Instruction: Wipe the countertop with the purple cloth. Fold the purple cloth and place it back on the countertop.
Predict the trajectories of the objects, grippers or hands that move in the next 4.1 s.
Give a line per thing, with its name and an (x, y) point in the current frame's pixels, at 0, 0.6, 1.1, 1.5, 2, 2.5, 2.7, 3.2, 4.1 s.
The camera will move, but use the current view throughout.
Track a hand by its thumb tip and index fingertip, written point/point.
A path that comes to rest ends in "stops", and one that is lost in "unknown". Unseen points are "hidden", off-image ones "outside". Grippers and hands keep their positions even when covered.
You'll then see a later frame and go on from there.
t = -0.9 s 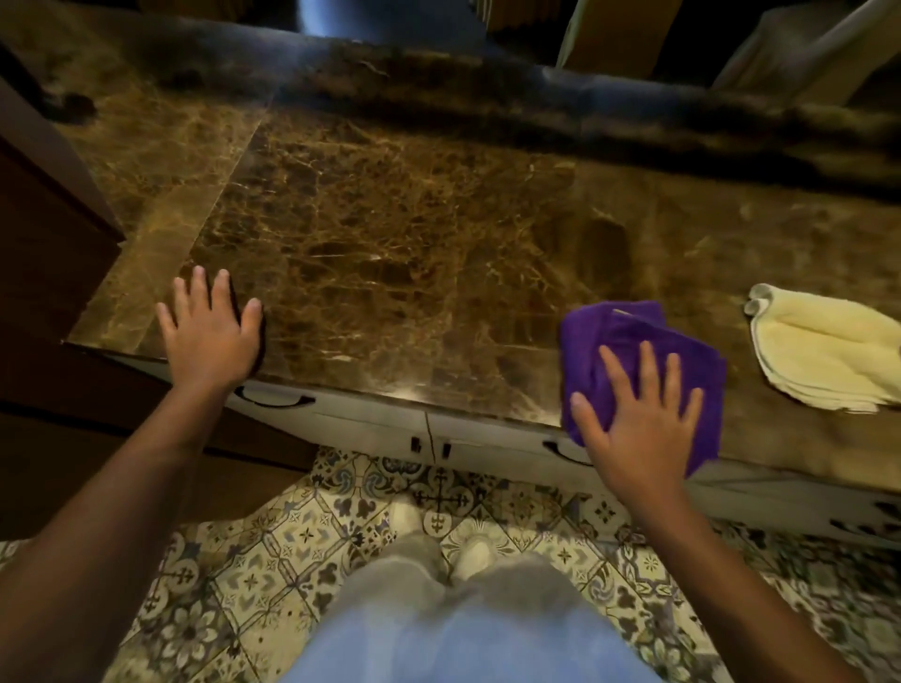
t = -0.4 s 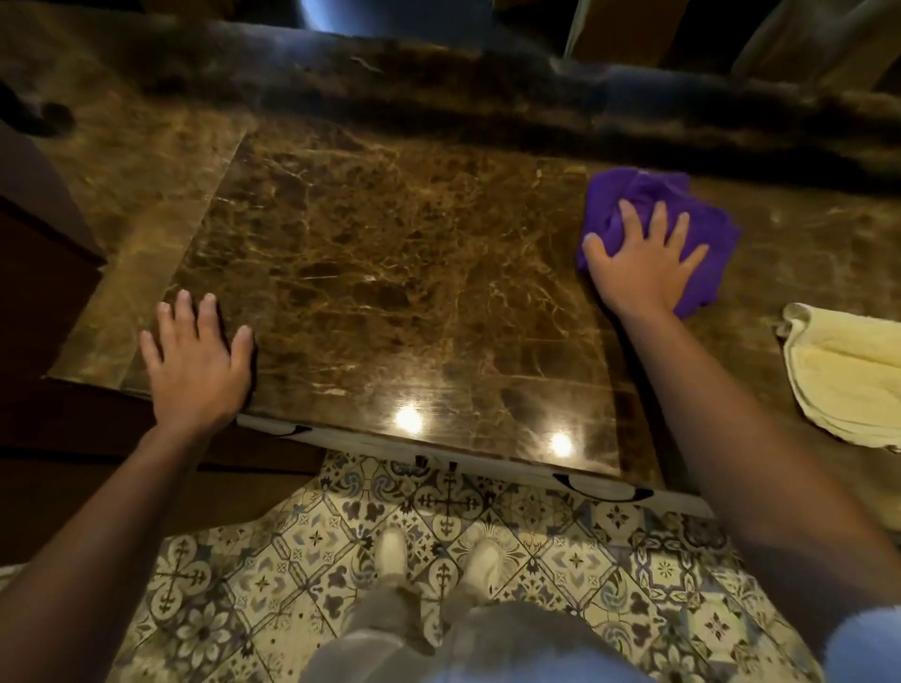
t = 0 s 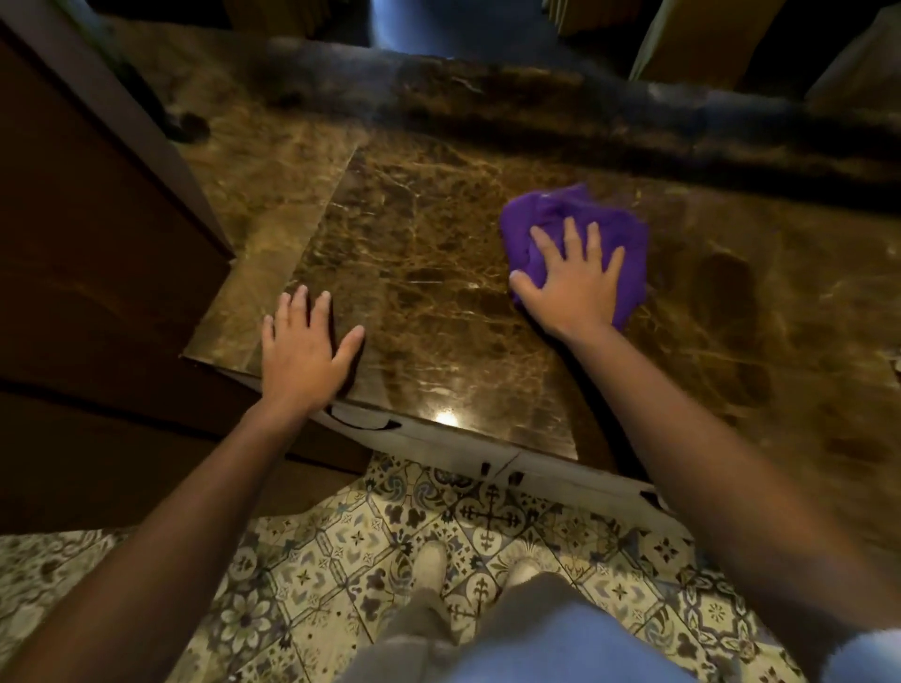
purple cloth: (574, 256) (430, 324) (546, 348) (505, 470) outside outside outside outside outside
left hand: (351, 325)/(320, 295) (297, 325)/(278, 285) (297, 325)/(280, 285) (400, 395)/(422, 349) outside outside outside outside outside
right hand: (514, 277)/(537, 236) (369, 348)/(398, 303) (504, 354)/(526, 330) (534, 448)/(515, 444) outside outside outside outside outside

